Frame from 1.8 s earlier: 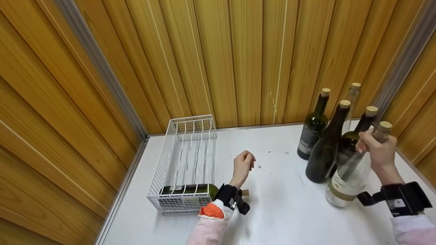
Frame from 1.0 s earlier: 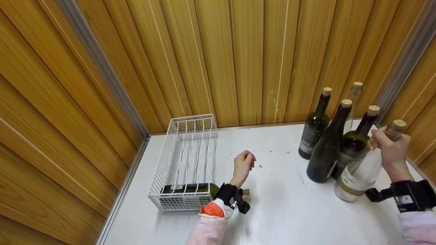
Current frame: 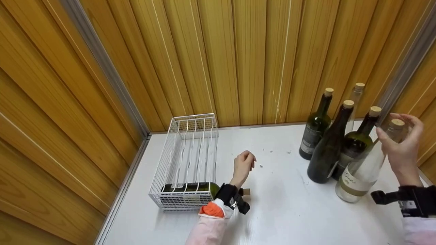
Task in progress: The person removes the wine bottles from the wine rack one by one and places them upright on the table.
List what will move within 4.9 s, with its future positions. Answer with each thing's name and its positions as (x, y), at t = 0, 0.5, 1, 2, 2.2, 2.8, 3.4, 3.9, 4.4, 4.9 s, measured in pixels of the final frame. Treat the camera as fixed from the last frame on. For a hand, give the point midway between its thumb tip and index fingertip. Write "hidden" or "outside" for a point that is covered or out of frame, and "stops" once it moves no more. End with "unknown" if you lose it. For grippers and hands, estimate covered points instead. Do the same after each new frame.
green wine bottle with grey label: (200, 190) (200, 190) (200, 190) (200, 190) (200, 190) (200, 190) (200, 190) (202, 191) (203, 191) (211, 190)
left hand: (258, 160) (258, 160) (254, 157) (204, 155) (189, 161) (163, 177) stops
right hand: (396, 125) (385, 120) (287, 139) (246, 171) (244, 174) (239, 182) (229, 190) (225, 199) (227, 201) (239, 196)

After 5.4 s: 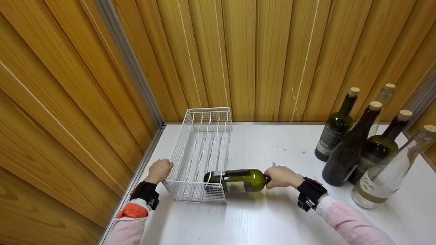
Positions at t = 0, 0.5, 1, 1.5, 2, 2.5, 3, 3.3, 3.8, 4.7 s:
green wine bottle with grey label: (242, 181) (265, 169) (277, 160) (285, 155) (289, 156) (290, 157) (291, 158) stops
left hand: (173, 169) (174, 168) (173, 170) (174, 169) (174, 168) (213, 134) (272, 149) (288, 158) (292, 160) (294, 164)
right hand: (274, 187) (298, 172) (309, 155) (317, 145) (320, 147) (322, 147) (323, 148) (323, 148) (322, 150) (321, 152)

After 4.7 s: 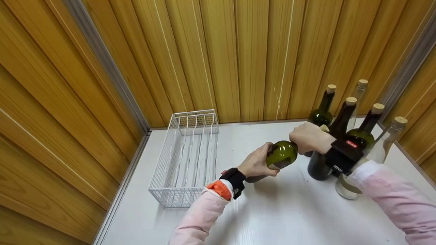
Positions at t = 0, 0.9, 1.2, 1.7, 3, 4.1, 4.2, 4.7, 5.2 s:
green wine bottle with grey label: (275, 159) (272, 157) (268, 156) (267, 155) (272, 160) (288, 160) (291, 161) (316, 166) (334, 173)
left hand: (280, 161) (276, 161) (273, 159) (271, 157) (277, 162) (267, 152) (264, 152) (263, 158) (257, 171)
right hand: (305, 148) (276, 123) (275, 113) (284, 102) (268, 119) (293, 123) (298, 124) (326, 129) (347, 137)

